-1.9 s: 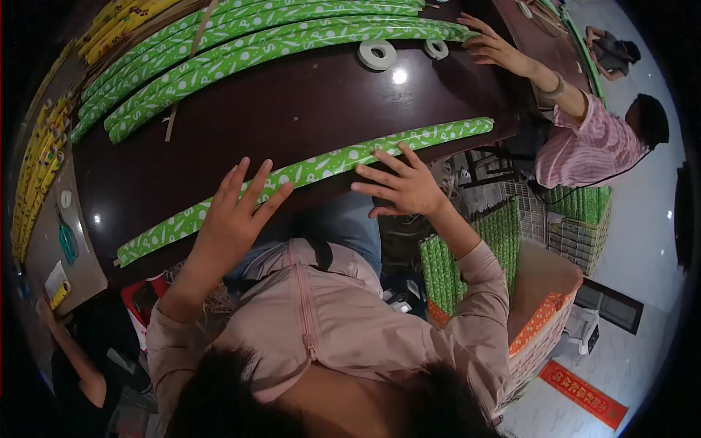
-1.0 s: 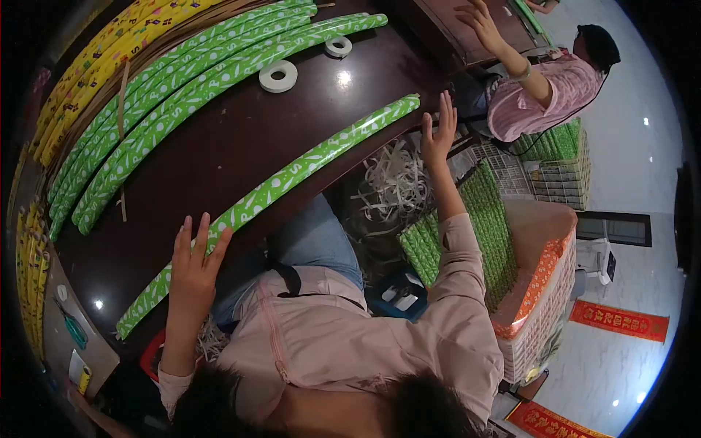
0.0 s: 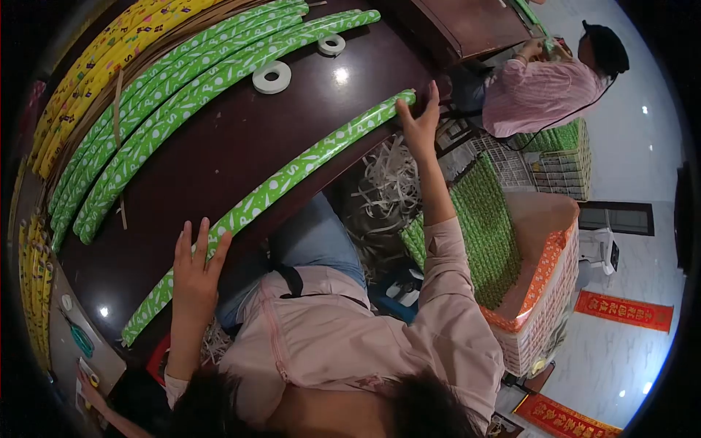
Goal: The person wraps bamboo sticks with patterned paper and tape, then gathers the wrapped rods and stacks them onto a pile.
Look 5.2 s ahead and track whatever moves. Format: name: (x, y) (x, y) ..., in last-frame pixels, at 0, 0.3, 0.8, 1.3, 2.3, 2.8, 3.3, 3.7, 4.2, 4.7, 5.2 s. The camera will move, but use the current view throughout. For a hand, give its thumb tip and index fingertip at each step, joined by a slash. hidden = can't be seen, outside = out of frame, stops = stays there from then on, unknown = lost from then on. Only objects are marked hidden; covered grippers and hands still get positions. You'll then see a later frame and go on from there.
green patterned paper-wrapped rod: (264, 196) (247, 209) (236, 218) (217, 237) (189, 268) (180, 271) (168, 285) (181, 269) (192, 262) (198, 254) (189, 262)
left hand: (209, 257)/(227, 231) (204, 263)/(226, 232) (211, 264)/(224, 232) (252, 188)/(220, 169) (188, 290)/(172, 266) (190, 278)/(162, 260) (137, 317)/(112, 313) (109, 351)/(94, 350) (180, 261)/(149, 246) (119, 329)/(105, 314) (140, 299)/(112, 293)
right hand: (401, 99)/(435, 84) (369, 110)/(384, 72) (281, 203)/(242, 211) (284, 213)/(237, 182) (228, 246)/(190, 247) (219, 250)/(184, 272) (211, 256)/(180, 270) (210, 258)/(175, 269) (223, 257)/(174, 247) (224, 250)/(180, 238) (190, 260)/(176, 229)

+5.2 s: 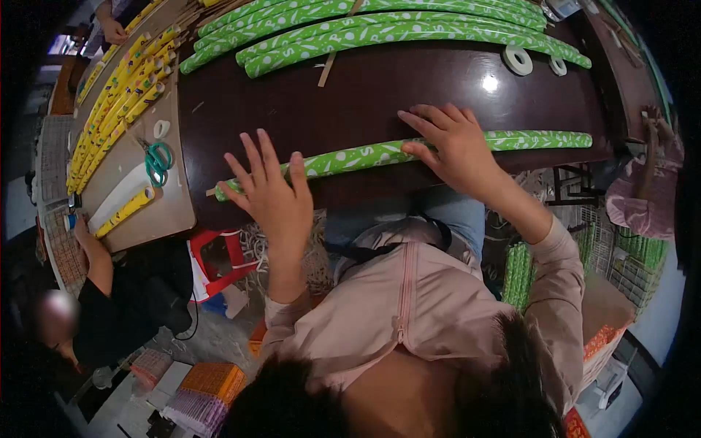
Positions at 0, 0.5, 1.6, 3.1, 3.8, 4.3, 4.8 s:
green patterned paper-wrapped rod: (401, 151) (405, 150) (418, 147) (347, 128) (288, 88) (295, 88) (260, 90)
bunch of green paper-wrapped rods: (361, 7) (361, 7) (361, 7) (361, 7) outside outside outside
left hand: (298, 156)/(261, 132) (332, 161)/(280, 129) unknown
right hand: (404, 150)/(406, 115) (404, 160)/(404, 123) (446, 148)/(453, 111) (439, 116)/(429, 109) (454, 13)/outside (451, 7)/outside unknown

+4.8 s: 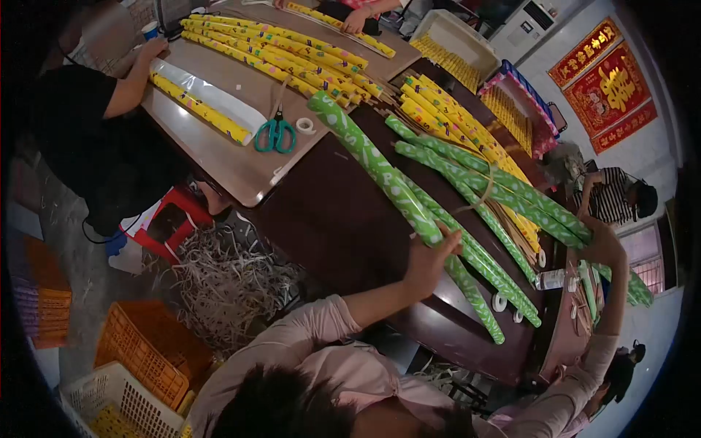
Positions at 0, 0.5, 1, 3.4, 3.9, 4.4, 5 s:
green patterned paper-wrapped rod: (425, 226) (460, 222) (462, 238) (403, 246) (425, 274) (448, 303) (482, 352)
bunch of green paper-wrapped rods: (526, 203) (598, 214) (597, 222) (412, 244) (432, 269) (456, 298) (495, 330)
left hand: (459, 234)/(451, 237) (517, 274)/(503, 277) (517, 288)/(507, 286) (414, 234)/(427, 206) unknown
right hand: (579, 254)/(581, 221) (624, 282)/(632, 254) (589, 319)/(601, 292) (513, 97)/(521, 98) unknown

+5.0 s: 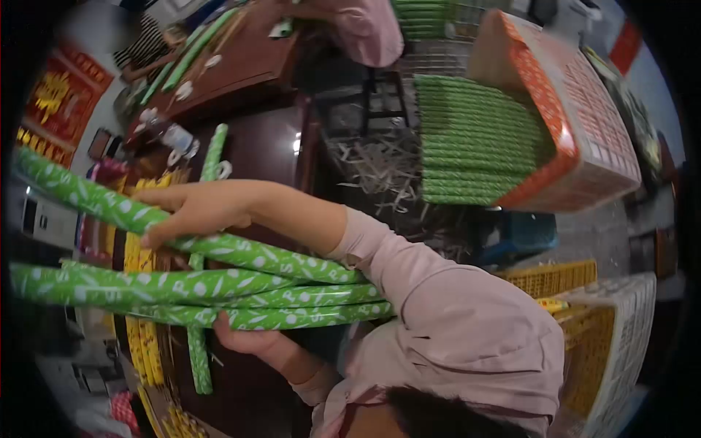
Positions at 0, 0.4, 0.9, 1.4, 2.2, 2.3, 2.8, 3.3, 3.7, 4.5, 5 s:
green patterned paper-wrapped rod: (235, 318) (263, 242) (399, 134) (440, 165) hidden hidden hidden hidden hidden hidden hidden
bunch of green paper-wrapped rods: (219, 279) (315, 150) (448, 95) (460, 146) (477, 164) (479, 168) (464, 164) (476, 166) (479, 169) (483, 176) (488, 174)
left hand: (227, 313)/(207, 285) (284, 232)/(274, 208) (405, 104)/(404, 97) (446, 133)/(450, 140) (482, 170)/(461, 144) (480, 205)/(465, 166) (448, 167)/(461, 140) (449, 166)/(476, 159) (468, 175)/(484, 166) (391, 165)/(393, 171) (408, 166)/(405, 171)
right hand: (149, 254)/(136, 218) (290, 214)/(247, 136) (434, 88)/(439, 69) (466, 136)/(454, 131) (480, 183)/(474, 180) (485, 179)/(477, 175) (484, 157)/(488, 164) (481, 174)/(497, 187) (485, 173)/(502, 189) (491, 182)/(506, 201) (492, 184)/(509, 198)

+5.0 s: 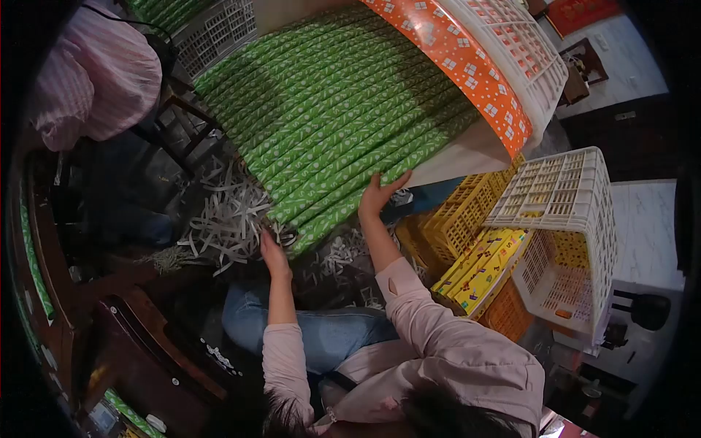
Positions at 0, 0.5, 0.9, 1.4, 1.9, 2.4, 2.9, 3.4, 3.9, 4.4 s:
left hand: (264, 228)/(264, 225) (290, 239)/(294, 232) (290, 232)/(266, 223) (307, 204)/(306, 157) (308, 216)/(304, 180) (319, 222)/(320, 186) (292, 226)/(274, 211) (281, 217)/(280, 211) (277, 228)/(270, 224) (301, 321)/(293, 308)
right hand: (377, 169)/(407, 169) (374, 170)/(405, 164) (362, 154)/(392, 143) (368, 164)/(397, 155) (371, 179)/(400, 169) (376, 172)/(399, 167) (359, 162)/(382, 151) (361, 157)/(385, 147) (312, 192)/(323, 164) (299, 241)/(286, 230)

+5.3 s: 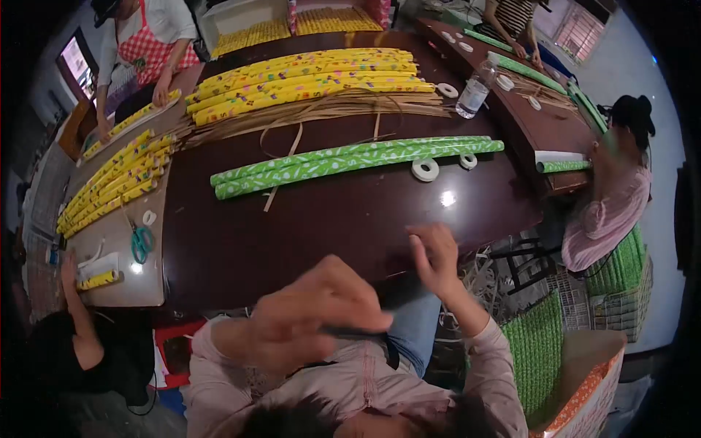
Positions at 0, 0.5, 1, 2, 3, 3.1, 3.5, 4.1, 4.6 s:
green patterned paper roll with loose white flap: (359, 162) (359, 162) (353, 163) (382, 198) (351, 253) (354, 256) (394, 251) stops
right hand: (412, 239)/(410, 231) (327, 205)/(324, 193) (364, 183)/(360, 158) (394, 192)/(388, 180) (416, 245)/(419, 220) (416, 249)/(419, 223) (414, 256)/(426, 236) (415, 253)/(420, 233) (416, 249)/(420, 230)

